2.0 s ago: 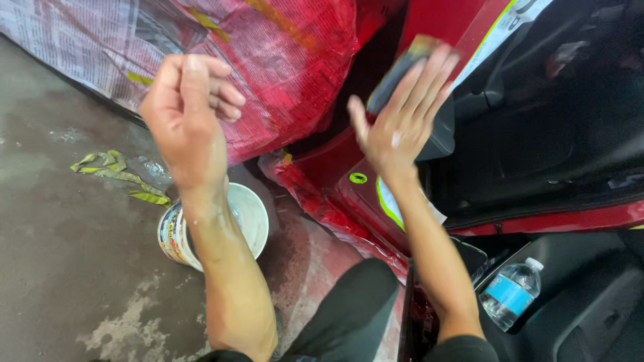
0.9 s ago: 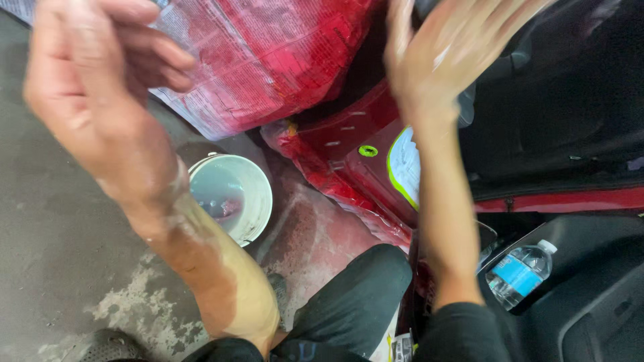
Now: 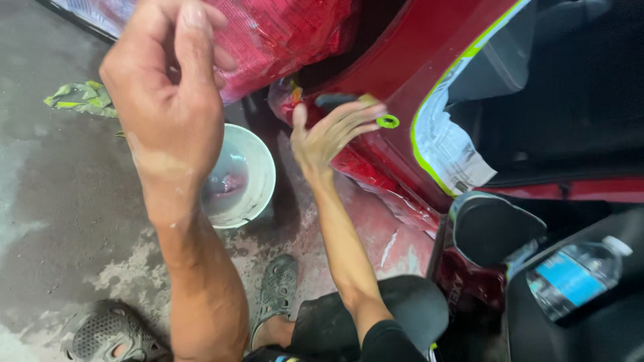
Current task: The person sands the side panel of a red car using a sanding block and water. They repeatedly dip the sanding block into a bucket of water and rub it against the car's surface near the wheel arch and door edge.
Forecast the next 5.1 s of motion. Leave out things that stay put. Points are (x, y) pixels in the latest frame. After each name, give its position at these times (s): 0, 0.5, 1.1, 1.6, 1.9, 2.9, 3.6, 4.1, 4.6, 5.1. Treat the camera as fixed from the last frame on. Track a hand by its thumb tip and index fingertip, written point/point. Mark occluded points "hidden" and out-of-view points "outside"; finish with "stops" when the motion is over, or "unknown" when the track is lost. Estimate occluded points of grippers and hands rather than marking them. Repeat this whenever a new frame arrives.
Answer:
grey sandpaper-wrapped sanding block: (344, 104) (361, 72) (361, 72) (353, 97) (288, 120) hidden (360, 57) (354, 98) (324, 102) (360, 90)
left hand: (197, 13)/(219, 38) (250, 36)/(241, 38) (326, 78)/(317, 58) (338, 96)/(335, 96) (283, 129)/(272, 105) (222, 155)/(208, 150) (366, 100)/(367, 72) (351, 114)/(330, 93) (332, 113)/(311, 94) (346, 113)/(355, 86)
right hand: (302, 104)/(367, 102) (297, 94)/(354, 92) (324, 88)/(359, 69) (357, 93)/(412, 65) (306, 98)/(301, 96) (363, 80)/(361, 66) (427, 121)/(421, 119) (415, 119)/(409, 119) (408, 118)/(403, 116) (414, 112)/(407, 112)

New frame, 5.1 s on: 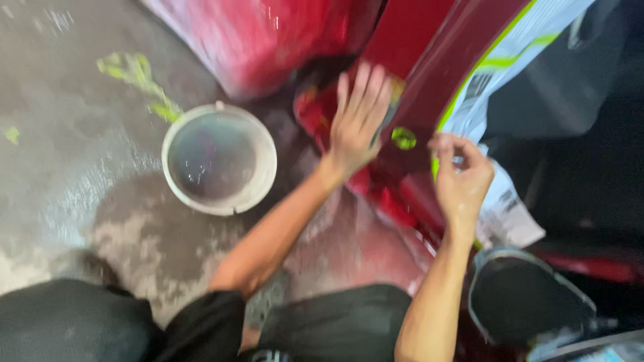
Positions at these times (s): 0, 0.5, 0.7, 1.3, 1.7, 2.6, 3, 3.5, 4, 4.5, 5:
grey sandpaper-wrapped sanding block: (388, 106) (380, 124) (409, 94) (410, 92) (393, 98) (424, 54) outside hidden hidden hidden hidden
left hand: (372, 128)/(382, 99) (382, 113)/(397, 77) (388, 108)/(405, 68) (391, 98)/(415, 51) (383, 87)/(399, 53) (412, 48)/outside outside unknown
right hand: (443, 136)/(437, 135) (441, 135)/(438, 134) (444, 136)/(441, 135) (440, 133)/(437, 129) (441, 132)/(438, 129) (443, 136)/(440, 133) (462, 102)/(459, 98) unknown

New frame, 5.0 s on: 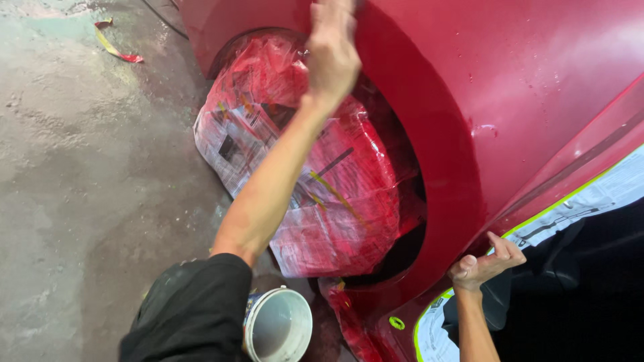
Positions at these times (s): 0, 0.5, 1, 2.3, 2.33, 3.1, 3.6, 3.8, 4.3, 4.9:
grey sandpaper-wrapped sanding block: (370, 43) (407, 56) hidden (395, 53) (427, 84) (442, 82) (332, 6) (376, 53) (368, 44) (428, 99)
left hand: (357, 29)/outside (372, 42)/(373, 7) (347, 35)/(335, 1) (384, 69)/(381, 34) (406, 96)/(408, 60) (411, 77)/(414, 38) (352, 44)/(343, 8) (369, 72)/(367, 39) (380, 89)/(370, 54) (430, 141)/(426, 105)
right hand: (468, 258)/(489, 234) (468, 258)/(489, 233) (467, 256)/(488, 234) (466, 245)/(485, 229) (467, 245)/(485, 229) (471, 249)/(488, 231) (471, 249)/(487, 231) (470, 249)/(488, 232) (466, 243)/(484, 228) (462, 236)/(481, 224)

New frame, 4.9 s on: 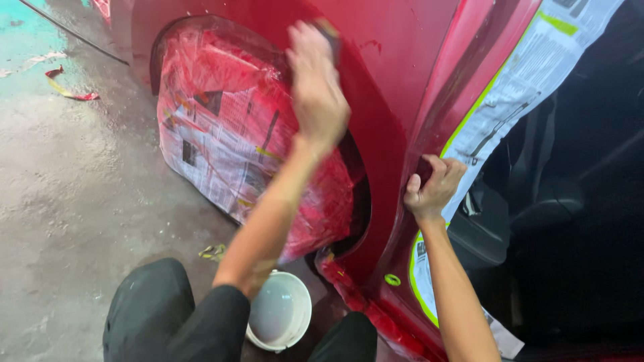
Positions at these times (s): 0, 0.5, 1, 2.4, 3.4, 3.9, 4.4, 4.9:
grey sandpaper-wrapped sanding block: (326, 44) (349, 59) (382, 105) (290, 30) (319, 66) (395, 159) (394, 146) (392, 131)
left hand: (344, 85)/(327, 51) (352, 83)/(336, 50) (360, 95)/(355, 61) (265, 26)/outside (317, 91)/(299, 61) (382, 151)/(379, 121) (355, 101)/(349, 75) (374, 124)/(368, 94)

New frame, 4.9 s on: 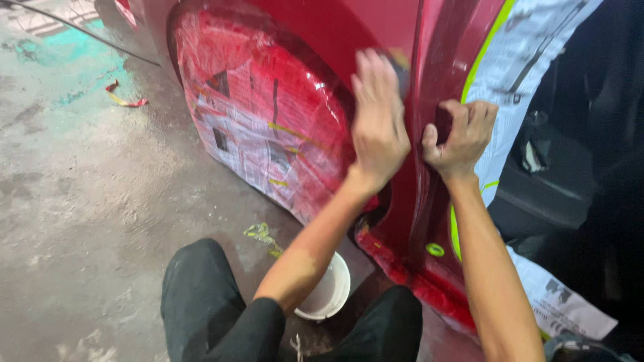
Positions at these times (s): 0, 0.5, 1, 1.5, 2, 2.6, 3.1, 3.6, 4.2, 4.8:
grey sandpaper-wrapped sanding block: (396, 74) (384, 72) (372, 71) (361, 69) hidden hidden (319, 25) (371, 106) (390, 98) (390, 66)
left hand: (373, 70)/(360, 35) (338, 32)/(326, 2) (331, 56)/(318, 30) (332, 60)/(320, 24) outside outside outside (364, 105)/(356, 72) (389, 119)/(382, 88) (394, 113)/(385, 82)

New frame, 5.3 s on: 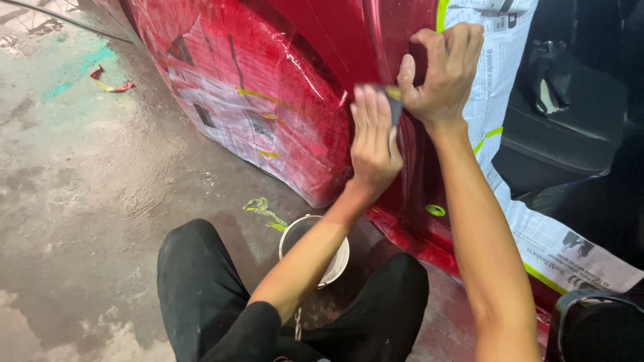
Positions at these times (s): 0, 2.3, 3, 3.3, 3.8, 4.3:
grey sandpaper-wrapped sanding block: (388, 107) (383, 72) (402, 117) (408, 131) (387, 81) (280, 145)
left hand: (377, 94)/(362, 60) (388, 118)/(374, 92) (382, 83)/(375, 60) (405, 124)/(396, 91) (375, 95)/(368, 60) (281, 144)/(282, 149)
right hand: (408, 58)/(421, 39) (430, 60)/(435, 56) (433, 54)/(428, 38) (432, 51)/(429, 35) (430, 49)/(429, 35) (423, 68)/(431, 56)

